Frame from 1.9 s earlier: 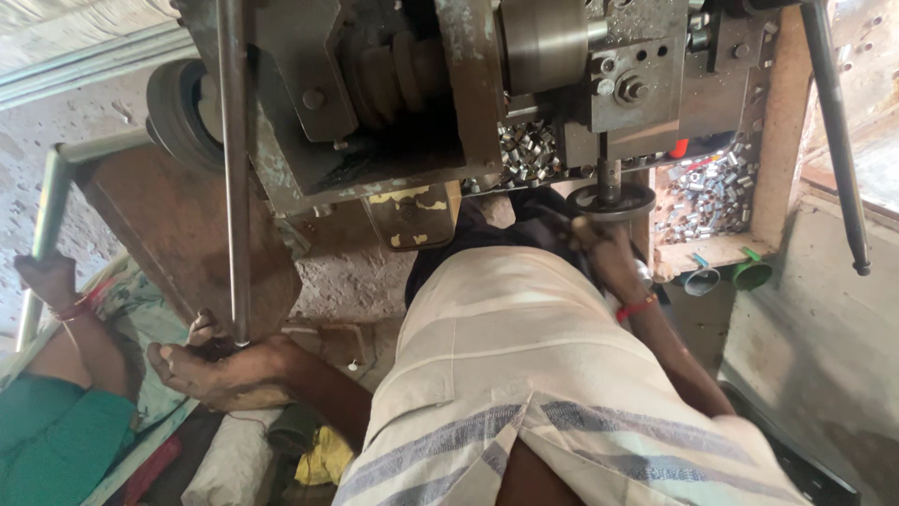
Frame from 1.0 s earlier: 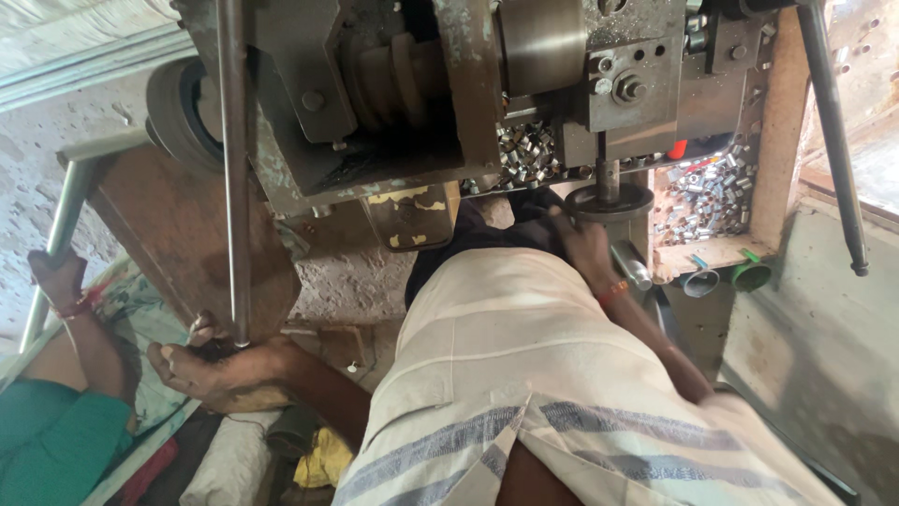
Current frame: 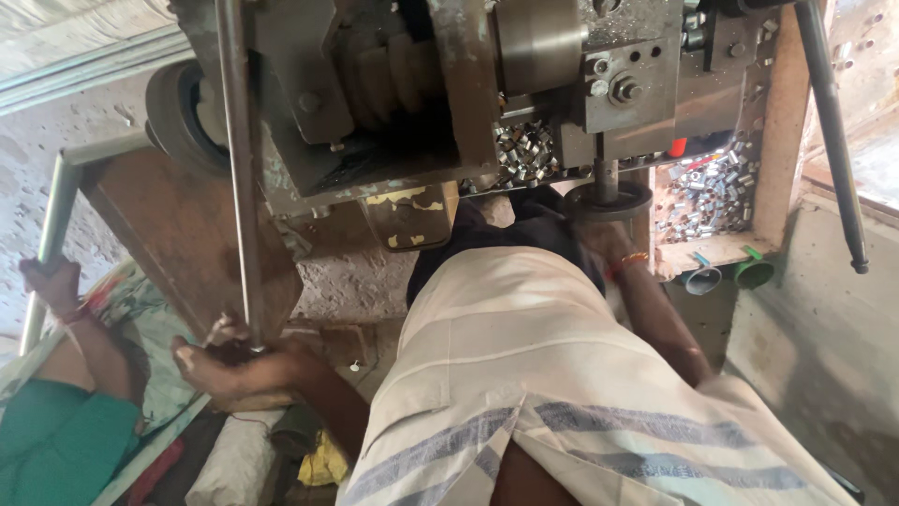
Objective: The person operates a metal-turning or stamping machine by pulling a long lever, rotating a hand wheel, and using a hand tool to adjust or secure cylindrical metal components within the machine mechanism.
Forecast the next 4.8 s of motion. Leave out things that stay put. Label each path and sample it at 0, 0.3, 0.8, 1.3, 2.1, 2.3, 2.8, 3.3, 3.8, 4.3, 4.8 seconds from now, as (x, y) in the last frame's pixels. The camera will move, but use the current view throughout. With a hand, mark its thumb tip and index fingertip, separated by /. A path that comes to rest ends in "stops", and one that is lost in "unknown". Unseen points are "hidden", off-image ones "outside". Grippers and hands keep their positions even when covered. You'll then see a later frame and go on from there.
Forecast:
long steel lever: (244, 177) (239, 176) (223, 172) (225, 178) (224, 179) (226, 176) (242, 177) (258, 204) (288, 230) (294, 234) (302, 262)
round metal hand wheel: (608, 201) (608, 197) (616, 197) (618, 196) (608, 197) (615, 194) (597, 201) (590, 212) stops
short shiny metal tube piece: hidden hidden hidden hidden hidden hidden hidden hidden hidden (566, 251) (534, 272)
left hand: (229, 323)/(192, 355) (192, 365)/(182, 343) (178, 360)/(162, 347) (178, 360)/(164, 346) (177, 355)/(159, 342) (181, 353)/(161, 342) (201, 346)/(194, 325) (267, 334)/(265, 321) (290, 348)/(292, 336) (293, 350)/(302, 339) (299, 358)/(302, 343)
right hand: (564, 213)/(564, 212) (565, 206)/(570, 207) (585, 215)/(581, 198) (685, 190)/(638, 218) (585, 197)/(581, 192) (627, 220)/(627, 193) (556, 236)/(552, 226) (638, 90)/(659, 69) (631, 54)/(643, 27) (554, 268)/(560, 243) (529, 291)/(525, 265)

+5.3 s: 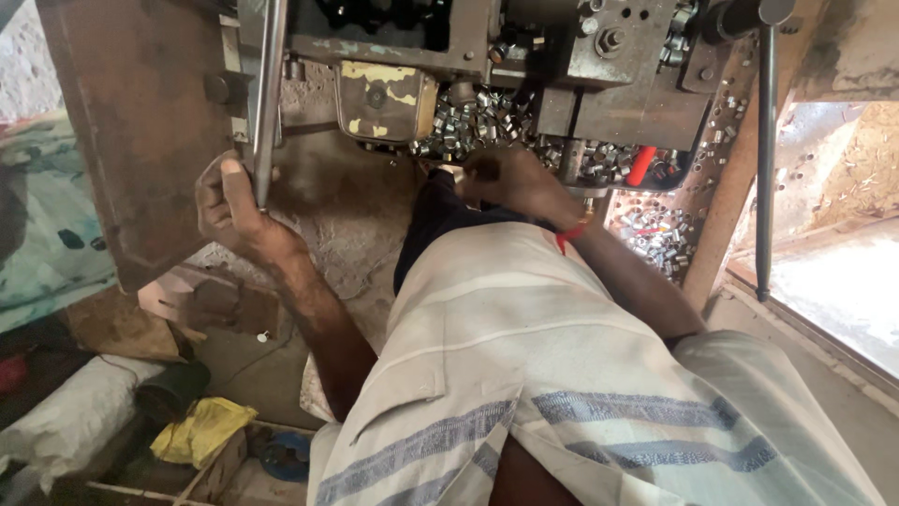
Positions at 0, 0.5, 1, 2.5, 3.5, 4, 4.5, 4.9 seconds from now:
long steel lever: (272, 56) (268, 31) outside outside outside outside outside outside
left hand: (227, 167)/(236, 157) (211, 148)/(232, 146) (70, 159)/(94, 124) (30, 131)/(53, 119) (24, 132)/(46, 119) (18, 134)/(39, 114) (32, 143)/(67, 123) (60, 128)/(59, 126)
right hand: (466, 194)/(470, 177) (512, 169)/(513, 164) (570, 216)/(597, 195) (558, 181)/(572, 169) (604, 197)/(635, 191) (555, 190)/(546, 205) (537, 207)/(539, 208) (527, 194)/(524, 184)

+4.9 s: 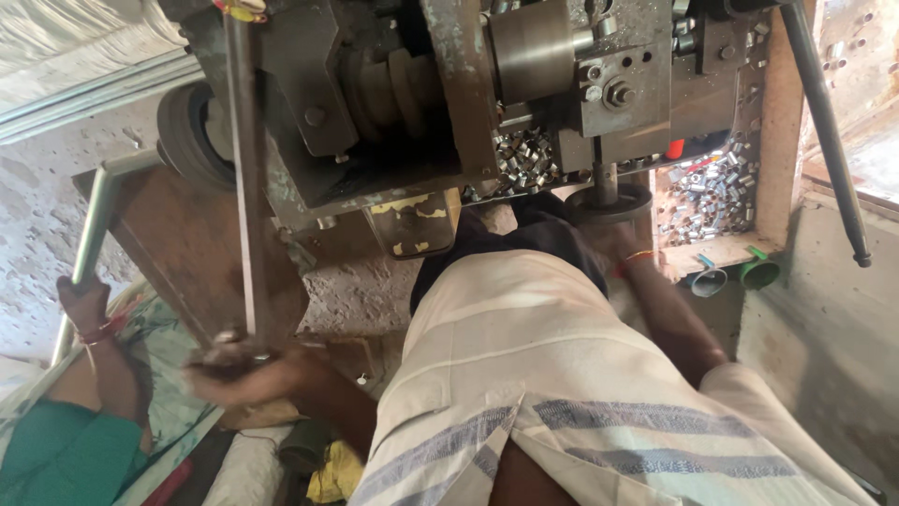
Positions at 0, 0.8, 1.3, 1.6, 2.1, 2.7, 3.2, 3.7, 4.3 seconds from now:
left hand: (203, 372)/(196, 356) (169, 388)/(179, 354) (170, 385)/(184, 355) (174, 367)/(187, 339) (215, 381)/(199, 368) (171, 377)/(183, 352) (172, 378)/(184, 350) (170, 378)/(185, 345) (191, 382)/(205, 345)
right hand: (567, 216)/(561, 206) (661, 204)/(621, 214) (665, 201)/(628, 229) (599, 220)/(593, 215) (601, 210)/(586, 200) (570, 229)/(567, 234) (677, 200)/(629, 229) (612, 224)/(607, 223) (591, 219)/(584, 211)

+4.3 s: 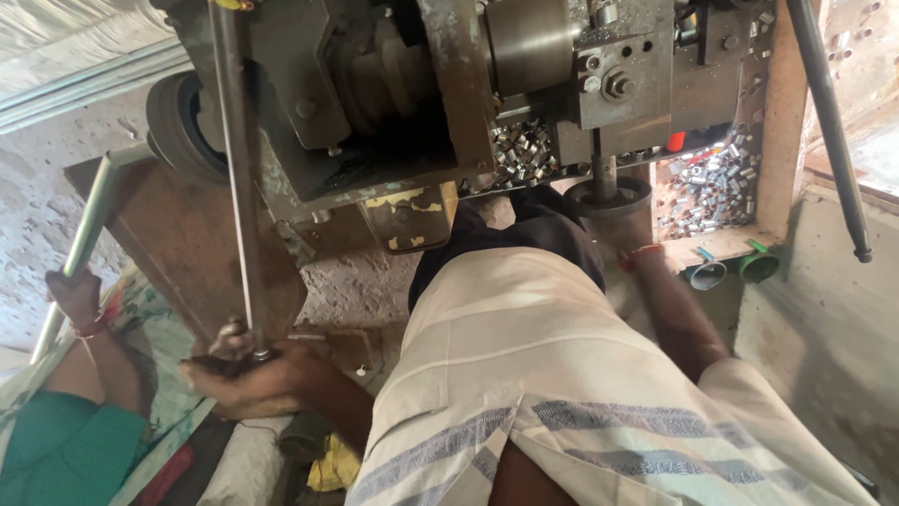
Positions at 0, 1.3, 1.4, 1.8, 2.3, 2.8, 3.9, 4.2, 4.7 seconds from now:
left hand: (186, 380)/(201, 343) (165, 377)/(178, 347) (165, 377)/(180, 347) (173, 377)/(180, 350) (189, 382)/(197, 348) (167, 373)/(178, 343) (171, 381)/(183, 350) (172, 377)/(181, 348) (214, 370)/(190, 366)
right hand: (592, 213)/(586, 206) (673, 195)/(644, 229) (664, 196)/(653, 208) (558, 206)/(565, 203) (580, 215)/(579, 196) (630, 216)/(621, 210) (633, 202)/(618, 204) (622, 198)/(619, 192) (601, 200)/(611, 191)

